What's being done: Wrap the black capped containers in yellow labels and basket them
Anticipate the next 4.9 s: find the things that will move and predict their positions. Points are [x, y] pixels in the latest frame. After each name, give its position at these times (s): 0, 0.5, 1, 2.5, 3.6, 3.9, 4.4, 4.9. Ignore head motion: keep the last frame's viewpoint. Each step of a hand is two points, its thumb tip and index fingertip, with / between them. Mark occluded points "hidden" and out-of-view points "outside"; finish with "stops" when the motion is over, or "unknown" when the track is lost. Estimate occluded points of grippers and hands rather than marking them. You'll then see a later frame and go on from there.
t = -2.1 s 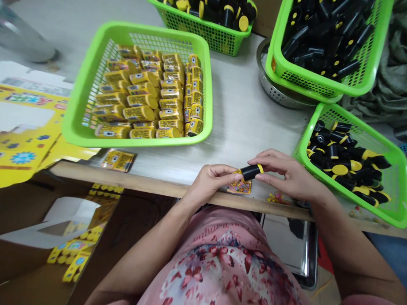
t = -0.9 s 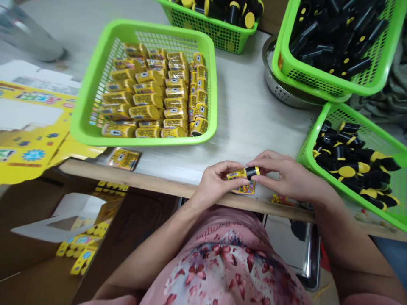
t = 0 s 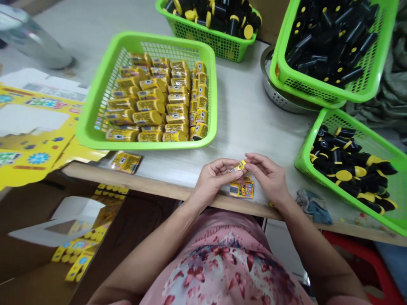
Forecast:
black container with yellow cap: [238, 169] [241, 172] [237, 175] [165, 74] hidden hidden hidden hidden
yellow printed label sleeve: [238, 169] [241, 175] [237, 177] [163, 74] hidden hidden hidden hidden
left hand: [244, 174]/[240, 165] [242, 168]/[247, 173] [244, 175]/[240, 167] [204, 174]/[215, 169] [255, 178]/[248, 182] [250, 179]/[242, 177] [247, 182]/[243, 179] [249, 180]/[245, 178]
right hand: [247, 168]/[245, 156] [241, 180]/[246, 155] [238, 183]/[238, 160] [163, 79]/[163, 77] [283, 172]/[280, 161] [320, 145]/[316, 141] [313, 145]/[310, 140] [284, 165]/[275, 157]

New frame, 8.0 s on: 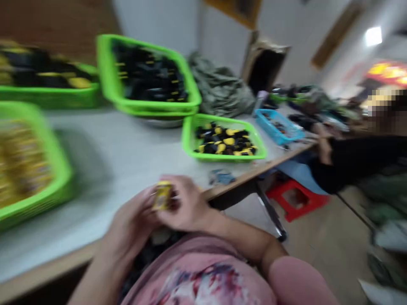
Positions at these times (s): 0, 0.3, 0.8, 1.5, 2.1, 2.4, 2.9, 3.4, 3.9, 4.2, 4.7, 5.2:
black container with yellow cap: [163, 195] [138, 197] [128, 197] [82, 208] outside outside hidden hidden hidden hidden hidden hidden
yellow printed label sleeve: [162, 197] [138, 199] [128, 199] [81, 210] outside outside hidden hidden hidden hidden hidden hidden
yellow printed label sleeve: hidden hidden hidden hidden hidden hidden hidden [140, 205] [138, 194] [138, 192] [136, 194] [134, 196]
left hand: [154, 189]/[164, 197] [134, 192]/[150, 196] [129, 193]/[132, 195] [99, 202]/[105, 194] [107, 223]/[128, 208] [114, 219]/[128, 207] [97, 208]/[105, 209] [132, 206]/[134, 210] [138, 196]/[134, 197] [138, 190]/[136, 194] [134, 195]/[131, 196] [133, 196]/[134, 195]
right hand: [153, 213]/[151, 182] [143, 207]/[131, 184] [135, 205]/[117, 182] [124, 198]/[71, 206] outside outside [106, 201]/[115, 200] [155, 205]/[143, 205] [217, 175]/[216, 176] [215, 175]/[223, 178] [203, 151]/[203, 148] [146, 171]/[149, 169]

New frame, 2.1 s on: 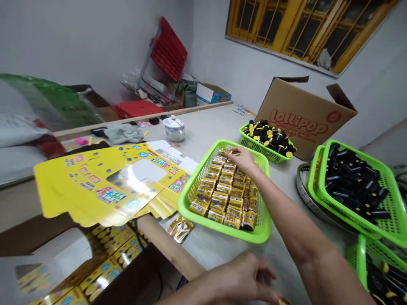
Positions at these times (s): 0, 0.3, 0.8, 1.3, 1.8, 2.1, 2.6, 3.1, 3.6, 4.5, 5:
black container with yellow cap: hidden hidden hidden hidden hidden hidden hidden [335, 298] [318, 288] [302, 284] [311, 294]
yellow printed label sleeve: hidden hidden hidden outside outside [313, 301] [312, 303] [307, 301] [305, 290] [300, 286] [310, 298]
left hand: outside/[279, 285] outside/[280, 286] [274, 268]/[271, 268] outside outside outside/[306, 297] outside/[303, 295] outside/[302, 293] [313, 302]/[304, 288] [313, 300]/[302, 282] [318, 290]/[314, 295]
right hand: [229, 155]/[229, 152] [224, 156]/[223, 156] [297, 288]/[298, 291] outside outside outside [374, 299]/[374, 291] outside/[333, 285] [326, 300]/[317, 281] [308, 289]/[305, 274] [301, 304]/[321, 274]

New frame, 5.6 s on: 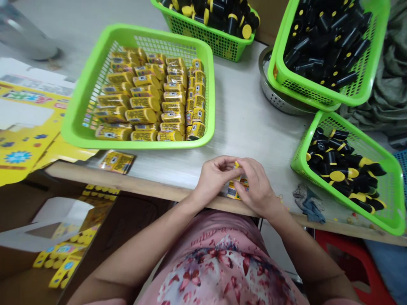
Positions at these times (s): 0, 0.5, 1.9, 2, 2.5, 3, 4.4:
black container with yellow cap: [237, 168] [215, 126] hidden hidden hidden hidden hidden
yellow printed label sleeve: [236, 171] [216, 125] hidden hidden hidden hidden hidden
yellow printed label sleeve: hidden hidden [238, 187] [241, 184] [247, 175] [249, 177] [242, 172]
left hand: [248, 170]/[240, 163] [220, 176]/[225, 154] [233, 174]/[230, 174] [243, 186]/[237, 181] [255, 175]/[245, 173] [252, 176]/[245, 174] [252, 180]/[247, 168]
right hand: [238, 178]/[236, 157] [225, 136]/[212, 119] [247, 194]/[240, 190] [250, 191]/[244, 187] [317, 144]/[315, 138] [314, 135]/[309, 137] [257, 176]/[260, 162]

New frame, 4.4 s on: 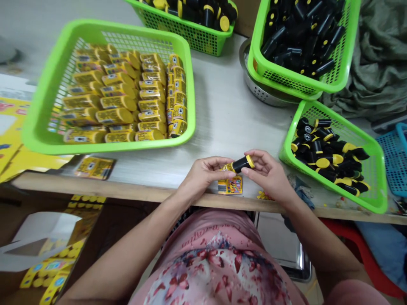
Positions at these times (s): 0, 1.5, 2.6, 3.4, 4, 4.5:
black container with yellow cap: [242, 164] [235, 161] [231, 164] [233, 166] [230, 162] [232, 168]
left hand: [238, 175]/[234, 164] [238, 169]/[230, 164] [237, 170]/[227, 165] [235, 168]/[235, 168] [236, 168]/[228, 160] [237, 162]/[237, 170]
right hand: [243, 171]/[246, 156] [242, 167]/[236, 155] [236, 168]/[232, 160] [239, 170]/[234, 156] [234, 167]/[240, 158] [232, 176]/[235, 150]

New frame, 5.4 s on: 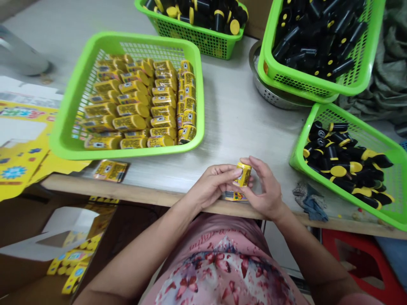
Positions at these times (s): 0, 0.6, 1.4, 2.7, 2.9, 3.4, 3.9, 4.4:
black container with yellow cap: [242, 174] [242, 179] [240, 175] [152, 98] [112, 36] [100, 54] [109, 57] [126, 63]
yellow printed label sleeve: [242, 175] [241, 181] [240, 177] [151, 98] [112, 36] [99, 54] [108, 57] [125, 63]
left hand: [247, 173]/[247, 177] [245, 172]/[245, 175] [249, 177]/[244, 172] [204, 198]/[215, 170] [210, 196]/[218, 178] [213, 190]/[218, 182] [209, 178]/[213, 174] [238, 192]/[234, 188]
right hand: [243, 183]/[250, 158] [240, 183]/[239, 167] [240, 183]/[238, 168] [199, 128]/[186, 116] [125, 50]/[129, 41] [103, 48]/[108, 39] [242, 189]/[238, 186] [245, 190]/[242, 188]

